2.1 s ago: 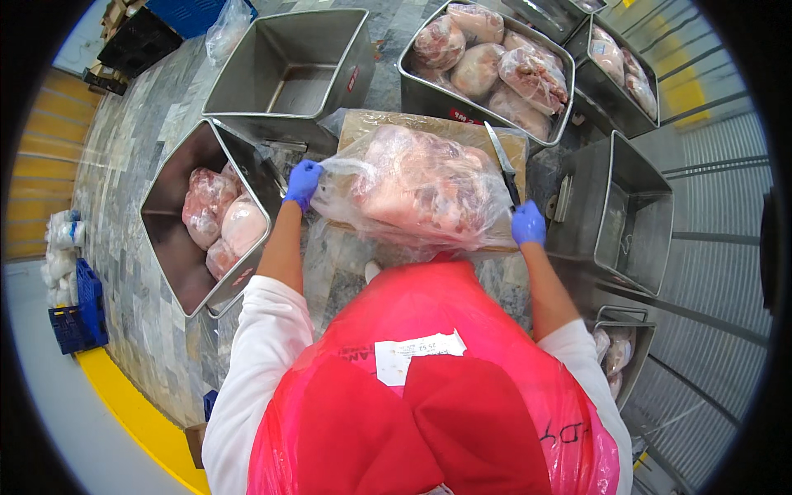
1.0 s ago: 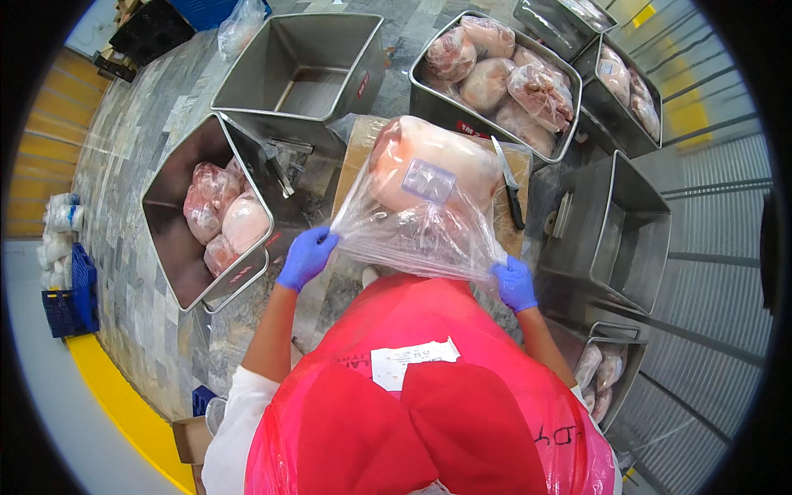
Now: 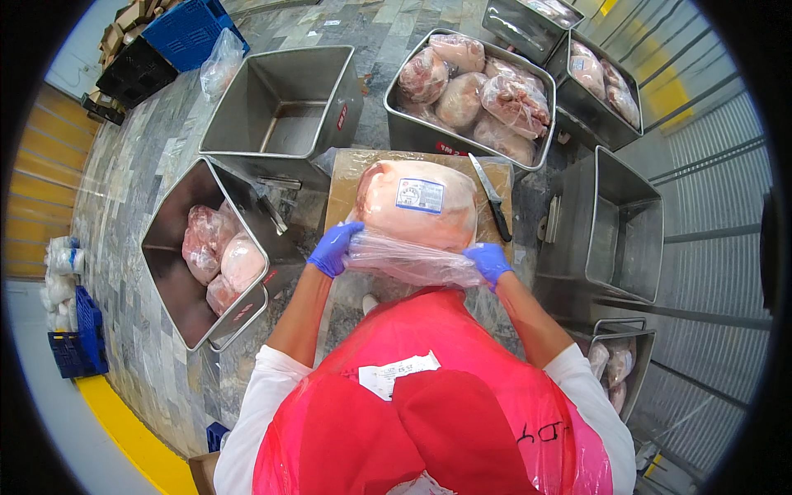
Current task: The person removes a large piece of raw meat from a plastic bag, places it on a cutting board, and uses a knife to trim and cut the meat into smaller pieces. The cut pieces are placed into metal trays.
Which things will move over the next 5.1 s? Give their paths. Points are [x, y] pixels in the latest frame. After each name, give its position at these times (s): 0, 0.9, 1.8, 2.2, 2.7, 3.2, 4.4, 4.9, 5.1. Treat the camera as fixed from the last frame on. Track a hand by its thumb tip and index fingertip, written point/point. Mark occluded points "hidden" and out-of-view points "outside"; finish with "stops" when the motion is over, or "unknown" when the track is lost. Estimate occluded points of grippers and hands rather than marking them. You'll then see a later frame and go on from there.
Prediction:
large pork leg with pale skin: [417, 204] [393, 211] [402, 218] [424, 223] [404, 221] [407, 209] [417, 219] [407, 235] [414, 206]
clear plastic bag: [415, 241] [375, 258] [401, 257] [418, 256] [393, 248] [405, 240] [399, 262] [405, 233] [389, 226]
left hand: [360, 225]/[368, 229] [340, 259]/[347, 244] [355, 222]/[356, 213] [398, 212]/[391, 200] [316, 213]/[310, 211] [369, 188]/[363, 185] [351, 280]/[355, 280] [371, 172]/[381, 174] [321, 199]/[332, 199]
right hand: [464, 253]/[462, 257] [336, 268]/[330, 256] [454, 297]/[460, 299] [464, 296]/[469, 298] [463, 298]/[474, 299] [419, 202]/[429, 195] [476, 236]/[476, 234] [452, 253]/[438, 256] [461, 256]/[448, 259]

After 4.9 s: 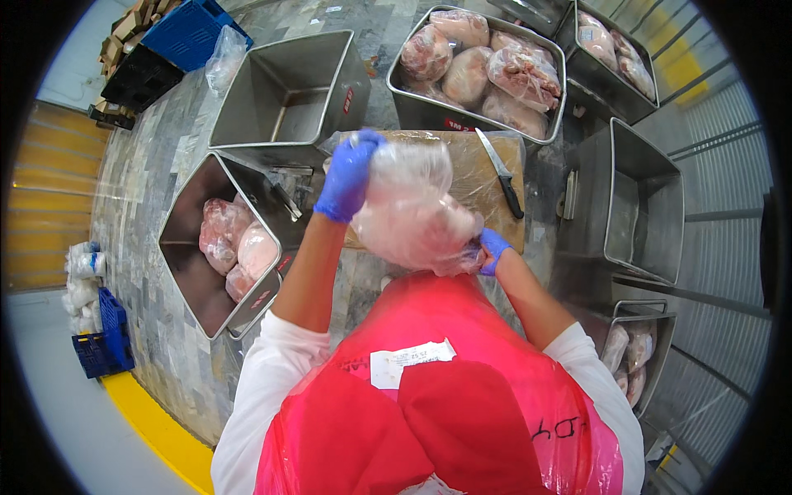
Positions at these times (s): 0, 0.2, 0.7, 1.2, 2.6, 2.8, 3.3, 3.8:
large pork leg with pale skin: [415, 213] [421, 183] [437, 176] [443, 179] [412, 192] [403, 193] [441, 183] [443, 189]
clear plastic bag: [412, 210] [396, 205] [370, 230] [411, 231] [379, 254] [359, 215] [292, 210] [263, 222]
left hand: [371, 149]/[381, 151] [324, 179]/[335, 179] [307, 253]/[304, 241] [411, 249]/[412, 233] [367, 232]/[370, 223] [339, 196]/[338, 187] [198, 203]/[194, 189] [181, 201]/[176, 186]
right hand: [463, 231]/[449, 234] [473, 234]/[460, 238] [470, 244]/[470, 243] [471, 253]/[473, 252] [441, 219]/[444, 217] [434, 230]/[437, 228] [441, 232]/[465, 176] [406, 266]/[423, 199]

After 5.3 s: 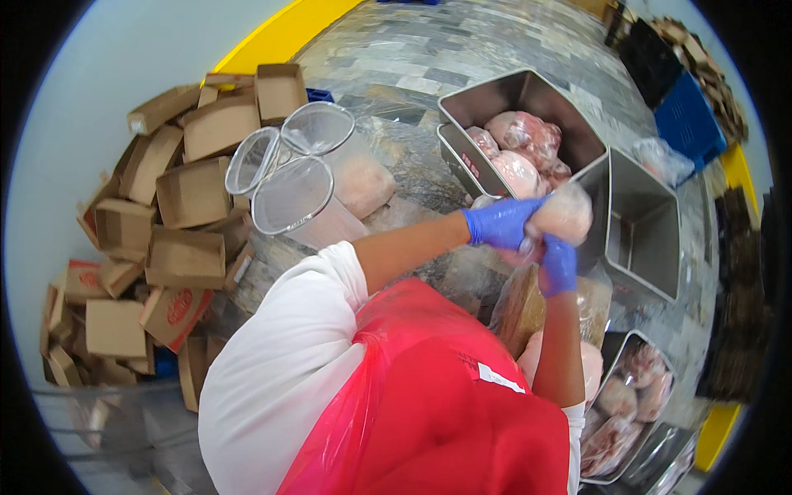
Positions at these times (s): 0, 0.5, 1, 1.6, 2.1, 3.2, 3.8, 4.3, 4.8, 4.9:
large pork leg with pale skin: [557, 368] [557, 368] [557, 368] [516, 347] [495, 314] [440, 93] stops
clear plastic bag: [557, 218] [344, 143] [309, 207] hidden hidden hidden hidden hidden hidden hidden
left hand: [532, 240]/[546, 215] [341, 160]/[335, 142] [302, 195]/[299, 197] [459, 266]/[469, 260] [486, 268]/[480, 285] [426, 110]/[431, 118] [426, 177]/[423, 176] [429, 233]/[427, 229] [396, 336]/[405, 331] [391, 350]/[401, 345]
right hand: [542, 229]/[537, 221] [514, 275]/[513, 272] [485, 359]/[481, 363] [543, 392]/[547, 400] [537, 349]/[535, 353] [483, 102]/[483, 107] [344, 365]/[348, 362] [289, 287]/[285, 281] [286, 321]/[289, 316] [280, 321]/[282, 317]

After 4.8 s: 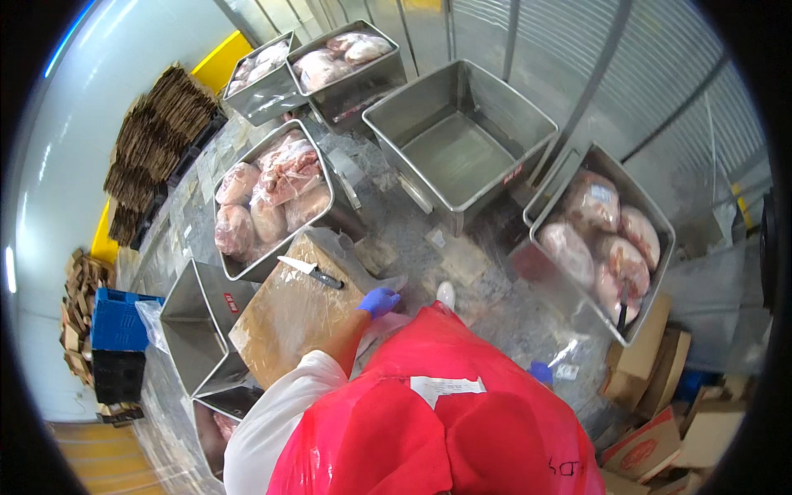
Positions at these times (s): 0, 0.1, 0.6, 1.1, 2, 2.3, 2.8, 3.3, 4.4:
plastic-wrapped red pork cut: [290, 170] [290, 170] [290, 170] [290, 170] [285, 174] [287, 176] [292, 179] [296, 190] [270, 196]
left hand: [389, 294]/[385, 295] [403, 284]/[396, 285] [397, 259]/[392, 264] [324, 331]/[328, 331] [271, 240]/[276, 245] [264, 206]/[274, 212] [267, 215]/[274, 208] [267, 229]/[273, 222] [239, 239]/[242, 235]
right hand: [520, 358]/[516, 361] [526, 359]/[522, 363] [528, 279]/[530, 286] [472, 220]/[476, 224] [298, 143]/[304, 142] [294, 145]/[307, 147] [296, 142]/[303, 154] [299, 161]/[299, 172] [268, 159]/[270, 172]

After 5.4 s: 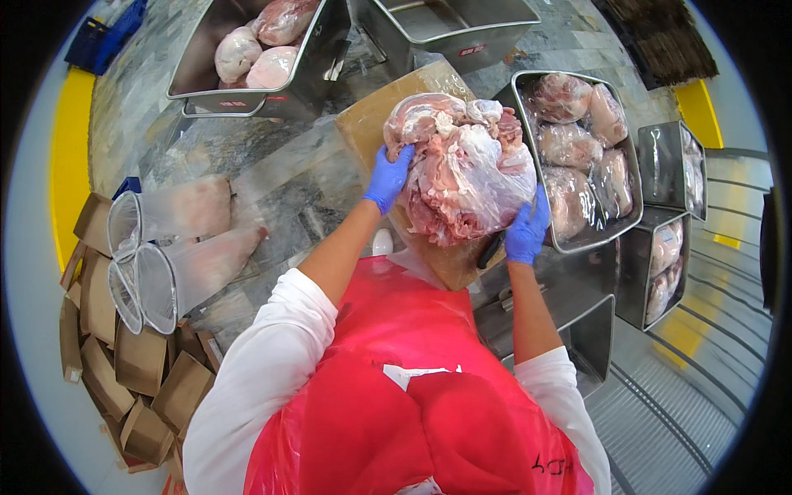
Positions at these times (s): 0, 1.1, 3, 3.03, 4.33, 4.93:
black-handled knife: [491, 249] [495, 231] [482, 160] [484, 158] [502, 223] [452, 168]
left hand: [415, 146]/[388, 141] [397, 136]/[391, 138] [445, 113]/[442, 103] [445, 114]/[441, 103] [437, 109]/[432, 101] [431, 117]/[427, 107]
right hand: [517, 203]/[532, 189] [530, 281]/[541, 249] [533, 208]/[525, 185] [533, 204]/[525, 182] [522, 278]/[524, 244] [497, 219]/[490, 194]

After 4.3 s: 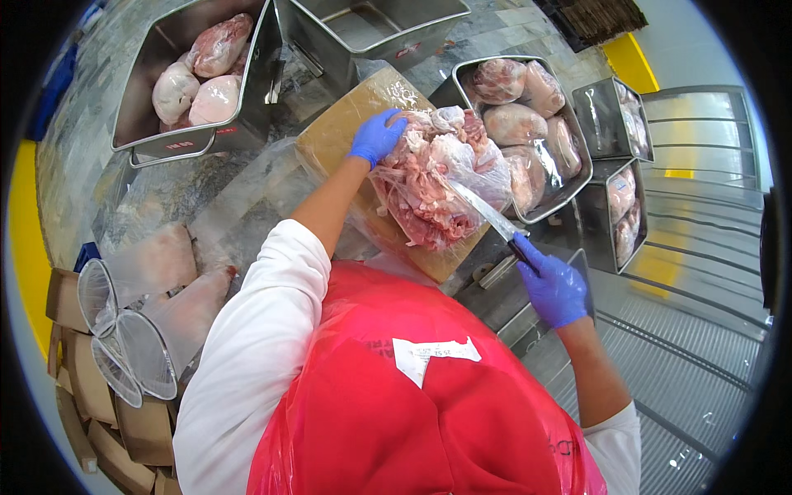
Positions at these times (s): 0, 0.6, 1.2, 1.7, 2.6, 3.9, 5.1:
black-handled knife: [500, 225] [456, 190] [461, 217] [456, 217] [454, 210] [494, 232] [460, 232]
plastic-wrapped red pork cut: [441, 174] [445, 174] [439, 175] [441, 174] [428, 164] [436, 170] [436, 170]
left hand: [406, 122]/[397, 113] [402, 130]/[394, 120] [403, 124]/[396, 116] [403, 153]/[395, 131] [392, 161]/[392, 154] [417, 134]/[398, 107] [410, 130]/[391, 108]
right hand: [519, 265]/[514, 236] [491, 221]/[479, 199] [471, 243]/[471, 219] [460, 240]/[464, 219] [465, 245]/[467, 218] [524, 268]/[518, 242] [468, 260]/[471, 239]

